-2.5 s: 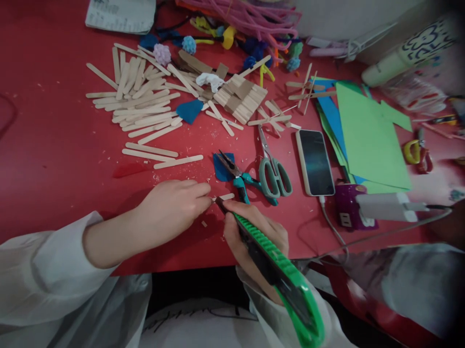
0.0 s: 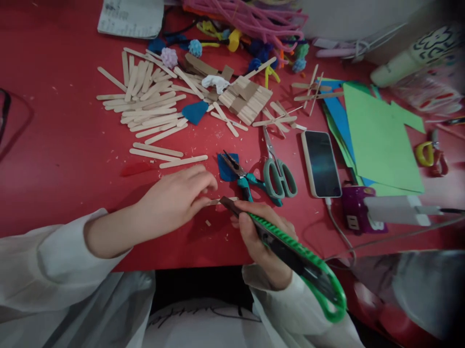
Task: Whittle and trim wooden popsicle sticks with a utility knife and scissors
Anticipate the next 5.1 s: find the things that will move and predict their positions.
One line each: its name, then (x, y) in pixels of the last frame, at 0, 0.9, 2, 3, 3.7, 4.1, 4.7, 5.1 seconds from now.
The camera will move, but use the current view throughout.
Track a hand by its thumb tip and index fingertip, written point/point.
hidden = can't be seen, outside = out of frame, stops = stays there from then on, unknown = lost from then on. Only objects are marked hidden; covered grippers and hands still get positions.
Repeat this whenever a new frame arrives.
green utility knife: (288, 254) (295, 253) (285, 245) (272, 254) (282, 267) (277, 263) (275, 259) (283, 271)
left hand: (204, 195)/(208, 195) (207, 190)/(204, 192) (192, 253)/(213, 208) (196, 256)/(215, 209) (195, 257)/(213, 212) (195, 255)/(210, 212) (195, 258)/(216, 212) (197, 260)/(218, 212)
right hand: (240, 211)/(234, 205) (244, 212)/(237, 206) (241, 209)/(235, 202) (229, 210)/(223, 202) (243, 219)/(236, 212) (238, 217)/(231, 210) (231, 213)/(225, 206) (244, 220)/(238, 214)

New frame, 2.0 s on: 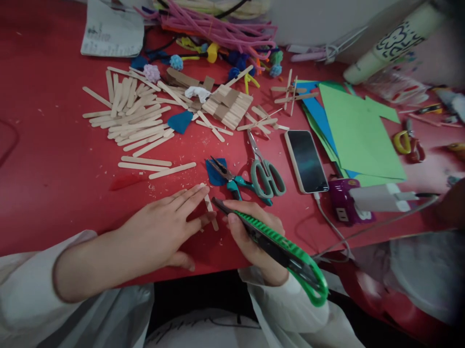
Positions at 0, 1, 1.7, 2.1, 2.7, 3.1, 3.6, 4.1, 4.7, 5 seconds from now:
green utility knife: (275, 246) (262, 257) (272, 269) (267, 266) (266, 262) (275, 273) (268, 269) (269, 272) (268, 268) (269, 267)
right hand: (232, 214)/(224, 208) (220, 217)/(213, 209) (234, 224)/(226, 218) (229, 223)/(221, 217) (222, 219)/(216, 212) (235, 226)/(229, 219) (230, 224)/(222, 219) stops

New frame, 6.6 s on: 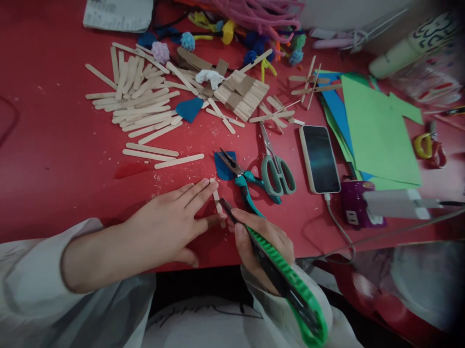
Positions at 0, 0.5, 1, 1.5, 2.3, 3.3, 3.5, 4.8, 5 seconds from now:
green utility knife: (278, 272) (284, 278) (279, 275) (280, 272) (283, 263) (285, 257) (289, 252) (299, 245) (295, 244)
left hand: (194, 262)/(213, 214) (195, 265)/(217, 215) (195, 265)/(215, 214) (195, 265)/(217, 214) (197, 263)/(218, 214) (195, 263)/(213, 217) (193, 269)/(219, 215) (199, 277)/(225, 215) (198, 277)/(226, 214)
right hand: (238, 224)/(231, 217) (245, 226)/(238, 219) (240, 225)/(232, 219) (241, 226)/(232, 219) (236, 218)/(229, 211) (244, 224)/(237, 213) (244, 219)/(239, 207) (252, 210)/(242, 209) (250, 209)/(240, 209)

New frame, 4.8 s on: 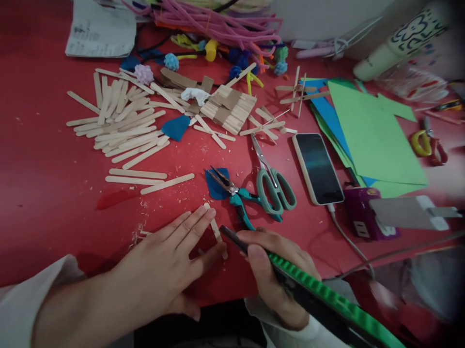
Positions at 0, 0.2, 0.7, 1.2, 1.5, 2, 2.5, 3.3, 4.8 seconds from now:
green utility knife: (309, 291) (304, 290) (284, 296) (279, 304) (292, 308) (300, 310) (294, 304) (300, 303) (276, 306)
right hand: (250, 243)/(238, 241) (247, 241)/(237, 242) (237, 246)/(227, 245) (235, 248)/(225, 244) (243, 251)/(233, 246) (249, 256)/(237, 250) (244, 251)/(233, 247) (244, 246)/(233, 245) (233, 247)/(224, 244)

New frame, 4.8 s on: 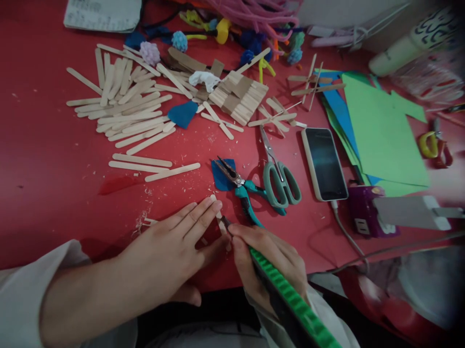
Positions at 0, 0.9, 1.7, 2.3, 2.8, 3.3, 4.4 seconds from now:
green utility knife: (283, 293) (303, 298) (297, 292) (289, 292) (314, 282) (318, 286) hidden
left hand: (201, 302)/(224, 233) (197, 299)/(224, 233) (197, 301)/(223, 234) (199, 302)/(224, 231) (197, 300)/(219, 237) (196, 302)/(216, 240) (198, 311)/(232, 239)
right hand: (240, 236)/(231, 233) (251, 238)/(241, 234) (248, 238)/(239, 232) (238, 235)/(229, 233) (248, 227)/(239, 224) (250, 230)/(240, 224) unknown

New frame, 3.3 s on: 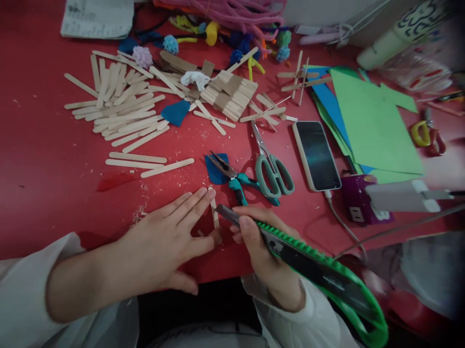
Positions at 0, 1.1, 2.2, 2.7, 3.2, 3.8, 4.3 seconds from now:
green utility knife: (305, 265) hidden (295, 287) (284, 298) (297, 304) (293, 299) (282, 294)
short notched popsicle stick: (215, 216) (222, 221) stops
left hand: (194, 293)/(212, 232) (196, 301)/(227, 230) (200, 300)/(225, 226) (199, 299)/(226, 229) stops

